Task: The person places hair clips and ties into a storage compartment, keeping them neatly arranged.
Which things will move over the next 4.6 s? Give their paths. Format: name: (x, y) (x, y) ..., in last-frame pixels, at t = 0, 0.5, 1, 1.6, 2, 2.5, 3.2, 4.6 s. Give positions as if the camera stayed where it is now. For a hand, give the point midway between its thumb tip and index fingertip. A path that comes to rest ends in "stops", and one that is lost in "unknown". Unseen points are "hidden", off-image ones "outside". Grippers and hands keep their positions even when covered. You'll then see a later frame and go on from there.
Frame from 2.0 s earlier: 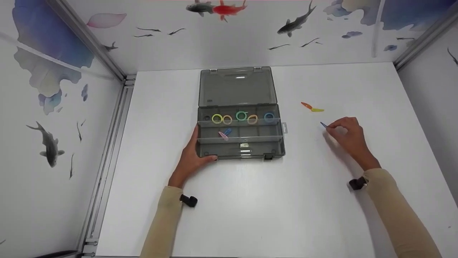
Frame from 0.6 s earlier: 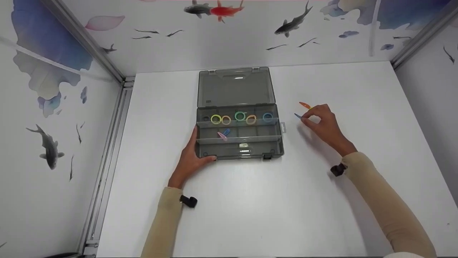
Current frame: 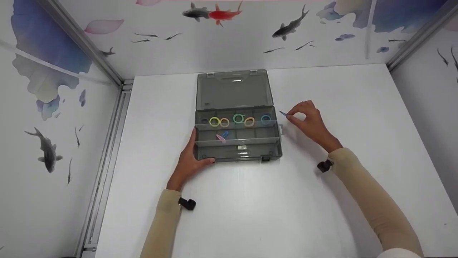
blue hair clip: (284, 114) (270, 118) (252, 127) (250, 132) (248, 135) (247, 140) stops
right hand: (290, 117) (275, 120) (258, 128) (247, 135) (248, 133) (265, 124) (288, 117) (305, 108)

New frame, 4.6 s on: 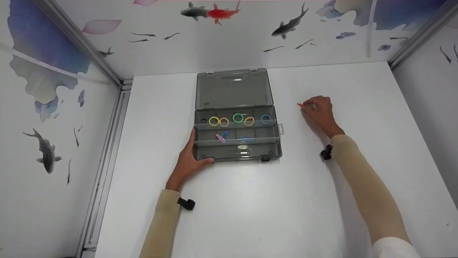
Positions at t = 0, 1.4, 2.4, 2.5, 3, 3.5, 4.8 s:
orange hair clip: (303, 105) (295, 112) (277, 119) (275, 122) (270, 128) (269, 129) (268, 133)
right hand: (305, 107) (299, 114) (281, 122) (279, 124) (274, 131) (273, 132) (291, 123)

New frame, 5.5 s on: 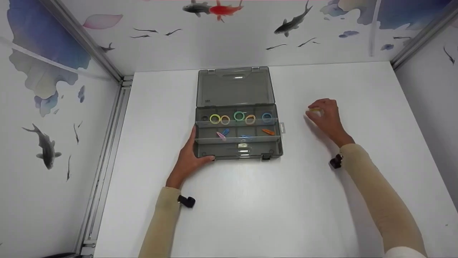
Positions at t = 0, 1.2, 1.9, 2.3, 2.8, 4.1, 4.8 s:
yellow hair clip: (315, 109) (314, 109) (313, 110) (313, 111) (309, 113) (273, 117) (260, 124)
right hand: (309, 112) (316, 112) (316, 114) (317, 117) (315, 117) (279, 119) (265, 126)

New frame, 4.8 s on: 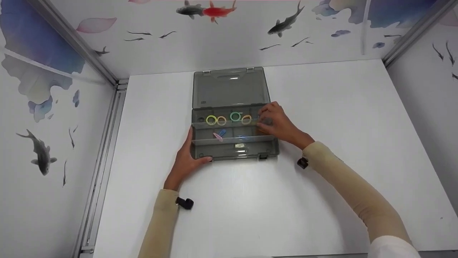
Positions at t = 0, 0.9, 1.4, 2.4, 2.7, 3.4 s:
right hand: (261, 126) (252, 127) (252, 127) (254, 126) (263, 124) (290, 123)

